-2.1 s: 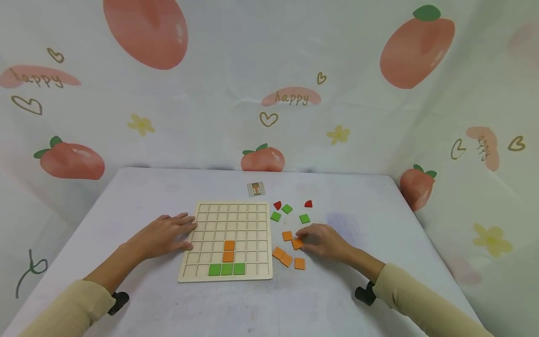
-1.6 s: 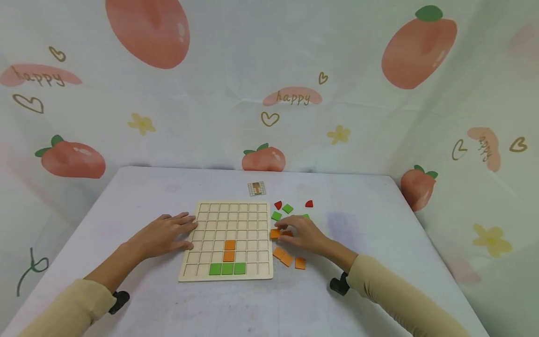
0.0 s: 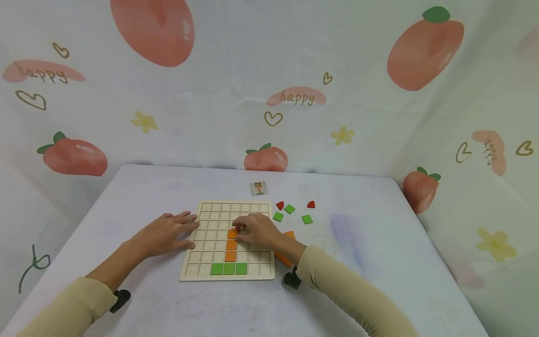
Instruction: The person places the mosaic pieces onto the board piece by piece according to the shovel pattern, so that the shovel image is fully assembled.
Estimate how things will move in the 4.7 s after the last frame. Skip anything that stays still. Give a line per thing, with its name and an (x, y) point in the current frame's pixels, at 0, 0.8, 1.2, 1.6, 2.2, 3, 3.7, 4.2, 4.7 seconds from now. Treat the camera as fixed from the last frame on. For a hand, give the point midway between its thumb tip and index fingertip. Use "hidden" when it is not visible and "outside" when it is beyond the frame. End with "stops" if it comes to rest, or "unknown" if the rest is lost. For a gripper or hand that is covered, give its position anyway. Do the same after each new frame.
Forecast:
orange square tile: (290, 235) (290, 235) (290, 236) (289, 234) (269, 224) (244, 223) (235, 223) stops
right hand: (230, 234) (264, 230) (287, 235) (287, 234) (267, 224) (241, 222) (232, 222) (231, 222) (249, 225)

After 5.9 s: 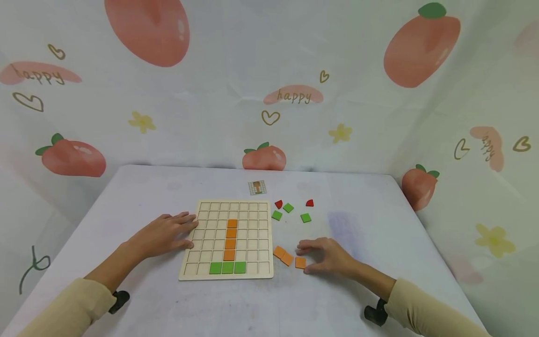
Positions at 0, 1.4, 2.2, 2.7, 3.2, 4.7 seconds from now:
orange square tile: (300, 263) (264, 229) (245, 225) stops
right hand: (297, 261) (261, 229) (241, 223) (238, 223) (240, 222) (284, 260)

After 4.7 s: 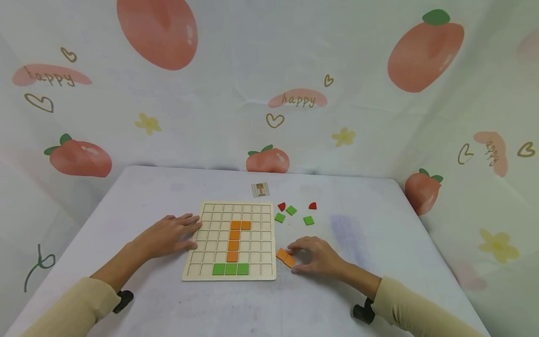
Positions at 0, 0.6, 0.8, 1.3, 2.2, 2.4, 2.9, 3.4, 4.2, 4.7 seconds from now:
orange square tile: (290, 261) (290, 257) (291, 255) (291, 242) (262, 218) (252, 216) (242, 215) (237, 215) stops
right hand: (287, 262) (288, 258) (290, 256) (288, 243) (258, 218) (249, 216) (238, 214) (233, 214) (232, 213) (246, 218)

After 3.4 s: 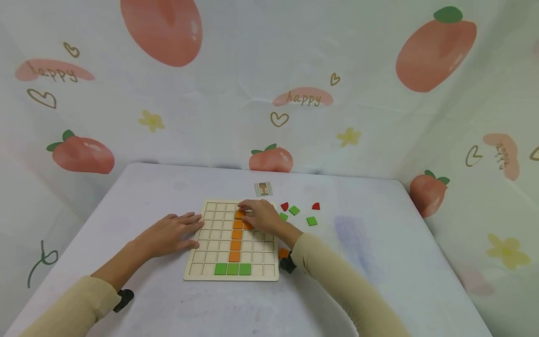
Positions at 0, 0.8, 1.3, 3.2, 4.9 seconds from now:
orange square tile: (283, 253) (283, 253) (283, 253) (284, 251) (228, 224)
right hand: (235, 213) (235, 212) (249, 218) (283, 251) (225, 223)

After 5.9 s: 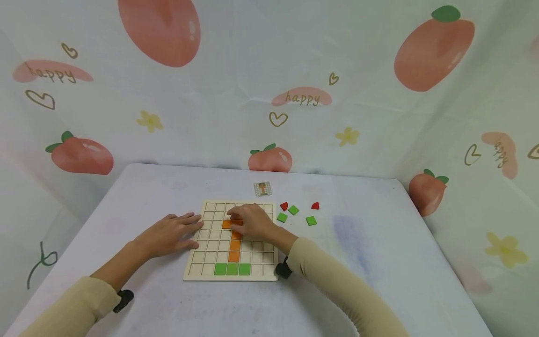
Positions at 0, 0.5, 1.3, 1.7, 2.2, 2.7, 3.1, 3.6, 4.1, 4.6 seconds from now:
green square tile: (311, 221) (311, 221) (311, 220) (311, 220) (299, 212) (271, 212) (253, 213) (248, 215) stops
right hand: (226, 222) (265, 219) (310, 220) (310, 219) (298, 210) (269, 211) (251, 212) (245, 214) (245, 215) (252, 212)

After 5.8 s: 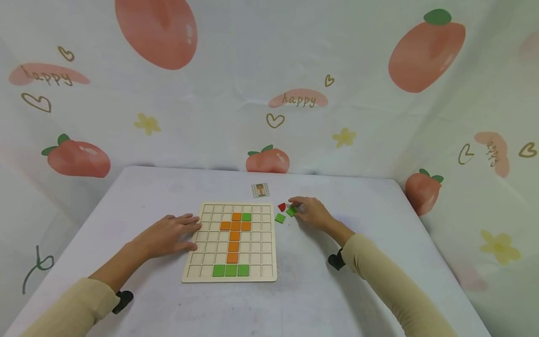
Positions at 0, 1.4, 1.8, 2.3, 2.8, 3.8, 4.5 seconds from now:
green square tile: (291, 212) (257, 201) (247, 209) (243, 207) (238, 207) stops
right hand: (289, 209) (256, 200) (244, 205) (239, 205) (235, 206) (235, 206) (272, 207)

